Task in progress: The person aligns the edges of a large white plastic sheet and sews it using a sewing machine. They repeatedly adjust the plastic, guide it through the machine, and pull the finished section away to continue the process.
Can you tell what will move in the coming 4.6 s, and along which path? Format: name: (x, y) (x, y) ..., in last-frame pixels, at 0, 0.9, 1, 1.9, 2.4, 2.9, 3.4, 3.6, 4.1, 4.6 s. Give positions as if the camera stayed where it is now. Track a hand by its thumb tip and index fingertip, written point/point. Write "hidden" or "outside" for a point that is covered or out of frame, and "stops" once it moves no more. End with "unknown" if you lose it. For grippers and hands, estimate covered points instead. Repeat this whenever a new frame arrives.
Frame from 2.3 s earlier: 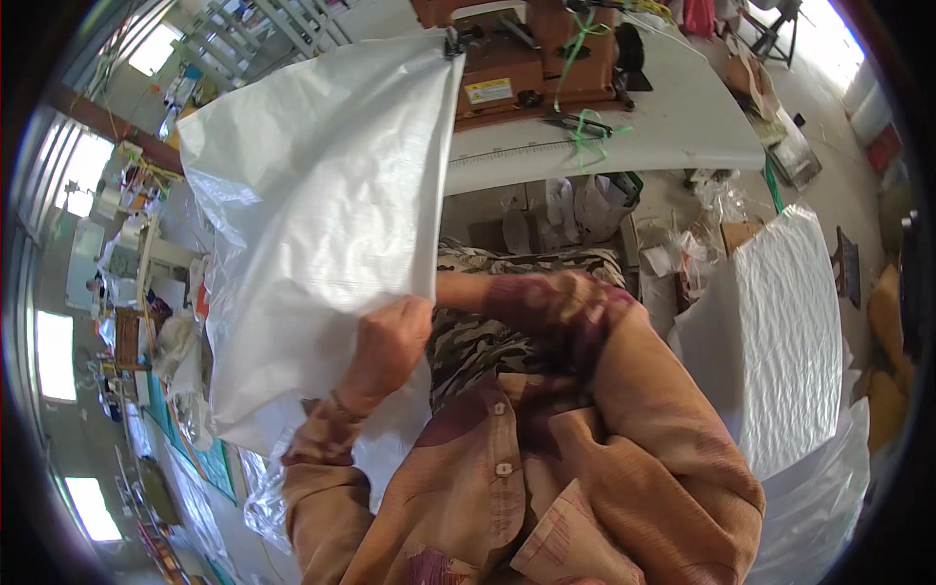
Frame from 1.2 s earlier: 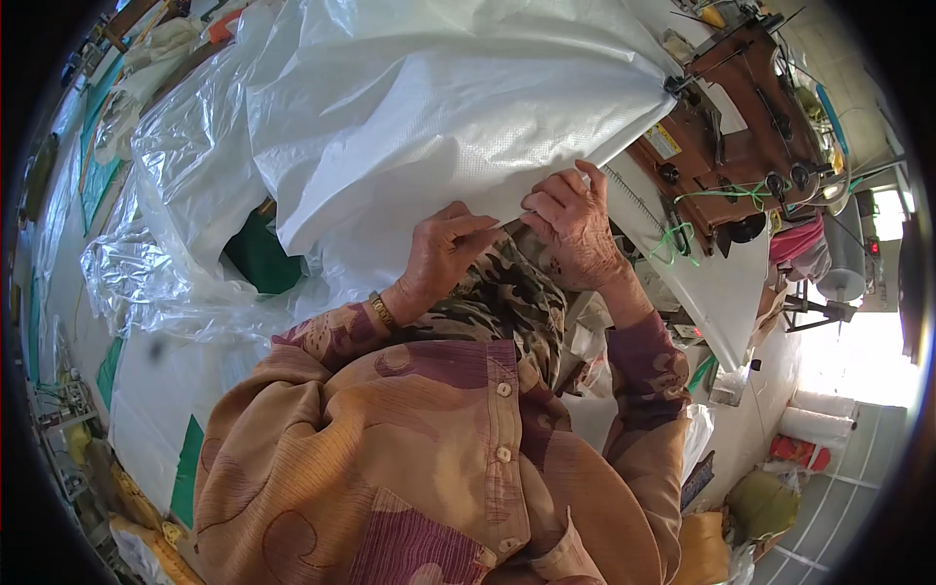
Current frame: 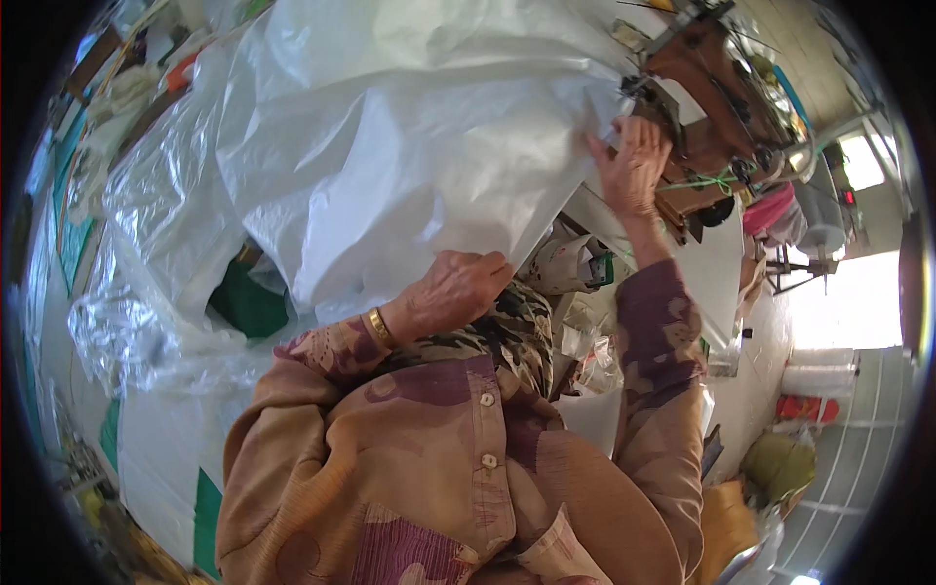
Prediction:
large white plastic sheet: (417, 146) (456, 83) (453, 82) (440, 110) (456, 167) (452, 140) (462, 122) (451, 125) (436, 119) (433, 137)
left hand: (494, 284)/(506, 271) (569, 167)/(567, 167) (583, 149)/(582, 149) (458, 123)/(464, 100) (454, 126)/(460, 100) (452, 163)/(462, 109) (334, 172)/(341, 134) (312, 124)/(322, 78) (490, 214)/(491, 203) (414, 134)/(422, 119)
right hand: (589, 140)/(611, 122) (589, 143)/(600, 154) (595, 142)/(602, 153) (486, 221)/(499, 197) (563, 311)/(567, 328) (486, 222)/(499, 221) (521, 229)/(506, 238) (498, 229)/(478, 236) (473, 242)/(475, 236) (450, 236)/(441, 236)

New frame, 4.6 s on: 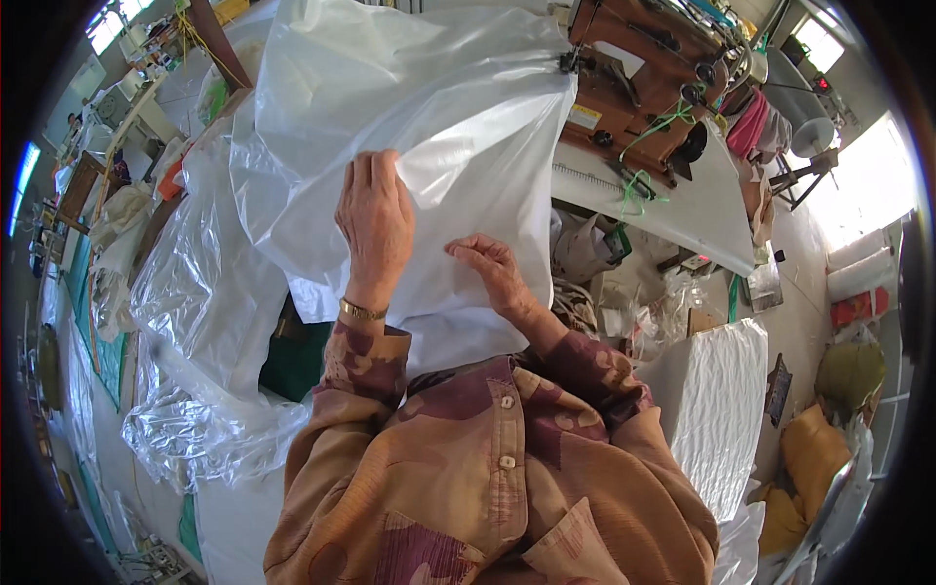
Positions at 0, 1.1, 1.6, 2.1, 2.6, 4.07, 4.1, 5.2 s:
large white plastic sheet: (417, 168) (417, 187) (418, 186) (426, 194) (432, 177) (430, 172) (429, 169) (400, 159)
left hand: (399, 169)/(401, 155) (474, 239)/(473, 224) (493, 246)/(481, 239) (456, 222)/(433, 225) (503, 236)/(489, 244) (496, 257)/(495, 251) (495, 256)/(494, 252) (476, 258)/(469, 262)
right hand: (462, 250)/(455, 253) (503, 280)/(482, 271) (501, 247)/(505, 227) (537, 262)/(531, 257) (503, 262)/(511, 259) (487, 306)/(496, 300) (485, 308)/(493, 299) (480, 254)/(484, 248)

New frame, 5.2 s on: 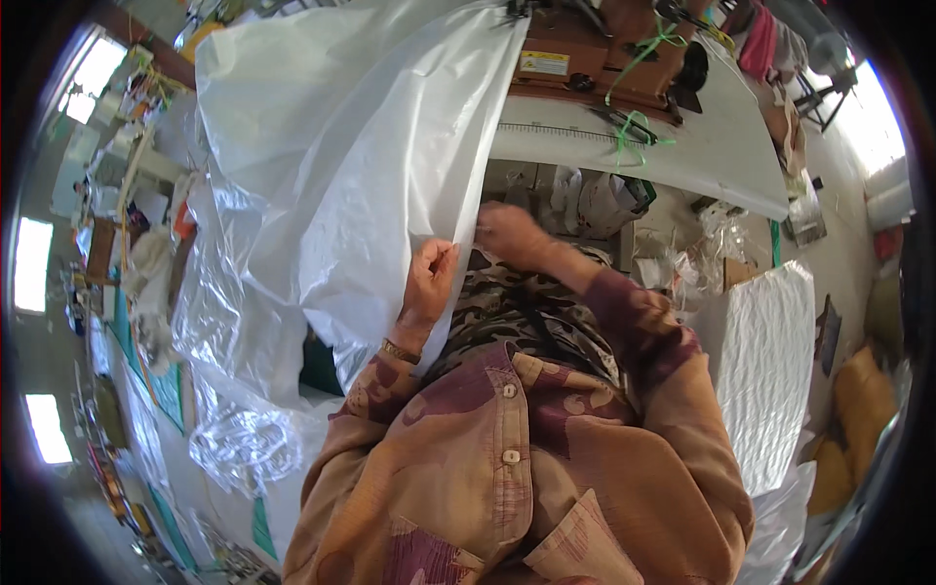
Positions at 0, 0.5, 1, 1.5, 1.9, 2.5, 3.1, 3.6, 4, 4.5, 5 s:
large white plastic sheet: (358, 161) (371, 190) (379, 202) (363, 197) (357, 188) (377, 158) (361, 103) (346, 119) (348, 126) (343, 122) (346, 156)
left hand: (458, 246)/(453, 251) (482, 261)/(481, 268) (487, 268)/(472, 236) (466, 253)/(461, 218) (457, 246)/(457, 213) (487, 253)/(494, 235) (509, 151)/(504, 150) (517, 71)/(517, 57) (511, 114)/(515, 88) (519, 65)/(521, 44) (481, 205)/(481, 173)
right hand: (469, 237)/(473, 228) (506, 242)/(486, 240) (503, 253)/(490, 250) (477, 212)/(475, 198) (485, 172)/(489, 151) (505, 80)/(503, 54) (516, 73)/(514, 55) (529, 66)/(521, 33) stops

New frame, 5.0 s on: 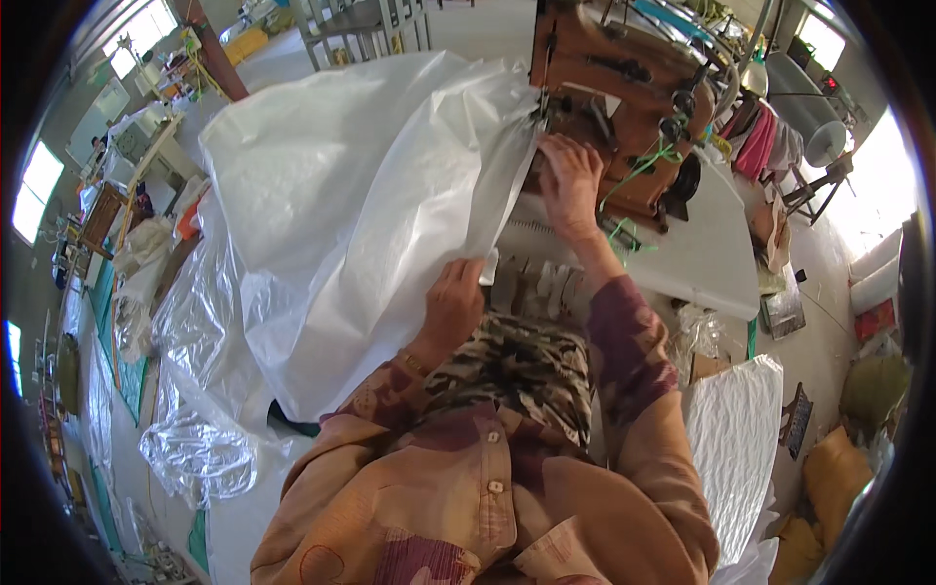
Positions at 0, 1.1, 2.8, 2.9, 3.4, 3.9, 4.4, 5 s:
large white plastic sheet: (366, 219) (259, 197) (384, 304) (381, 308) (398, 336) (367, 340) (359, 331) (359, 324)
left hand: (476, 288)/(481, 260) (414, 401)/(418, 390) (428, 406)/(428, 382) (425, 407)/(424, 384) (405, 451)/(408, 426) (373, 428)/(376, 412) (360, 429)/(361, 414) (327, 436)/(326, 425)
right hand: (546, 168)/(544, 141) (426, 198)/(441, 178) (534, 372)/(515, 360) (555, 363)/(535, 349) (629, 309)/(629, 297) (433, 390)/(420, 356) (405, 328)/(404, 317) (437, 258)/(428, 251)

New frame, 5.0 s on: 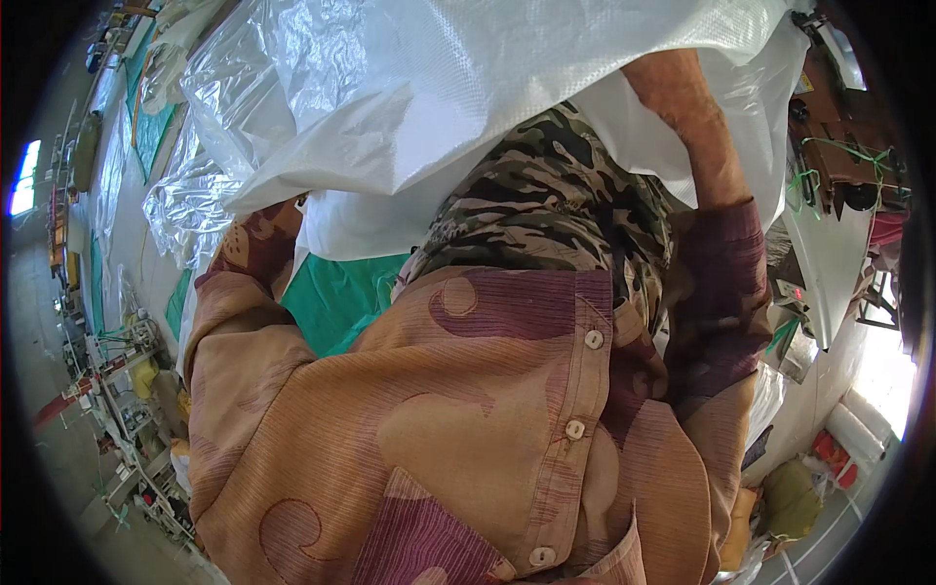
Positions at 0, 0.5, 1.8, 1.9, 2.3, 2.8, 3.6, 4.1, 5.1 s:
large white plastic sheet: (483, 73) (478, 62) (387, 71) (389, 70) (392, 50) (512, 35) (623, 15) (615, 45) (602, 14)
left hand: (367, 201)/(369, 188) (335, 198)/(336, 187) (127, 83)/(133, 82) (119, 78)/(126, 76) unknown
right hand: (626, 51)/(617, 37) (634, 45)/(621, 17) outside outside outside (378, 358)/(379, 341) (740, 130)/(779, 117) (725, 182)/(714, 172) (732, 174)/(715, 172)

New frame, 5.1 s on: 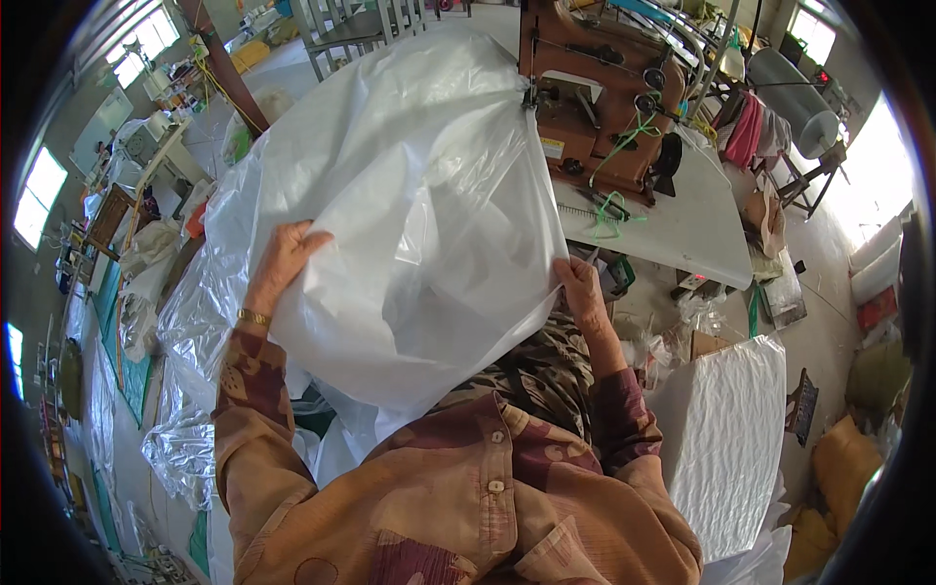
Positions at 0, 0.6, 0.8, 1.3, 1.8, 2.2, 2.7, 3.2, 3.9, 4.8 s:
large white plastic sheet: (402, 227) (408, 207) (414, 201) (420, 209) (431, 213) (433, 206) (440, 225) (444, 223) (426, 224) (424, 223)
left hand: (327, 235)/(317, 239) (381, 137)/(377, 119) (442, 73)/(447, 49) (461, 99)/(445, 96) (467, 108)/(456, 104) (469, 104)/(458, 104) (471, 100)/(459, 103) (465, 102)/(453, 102) (457, 105)/(445, 102) (456, 106)/(446, 103)
right hand: (555, 258)/(548, 266) (541, 184)/(547, 183) (538, 186)/(544, 188) (533, 193)/(543, 198) (535, 171)/(539, 169) (523, 146)/(532, 144) (577, 95)/(579, 95) (681, 163)/(683, 180) (670, 133)/(679, 150) (671, 135)/(678, 152)

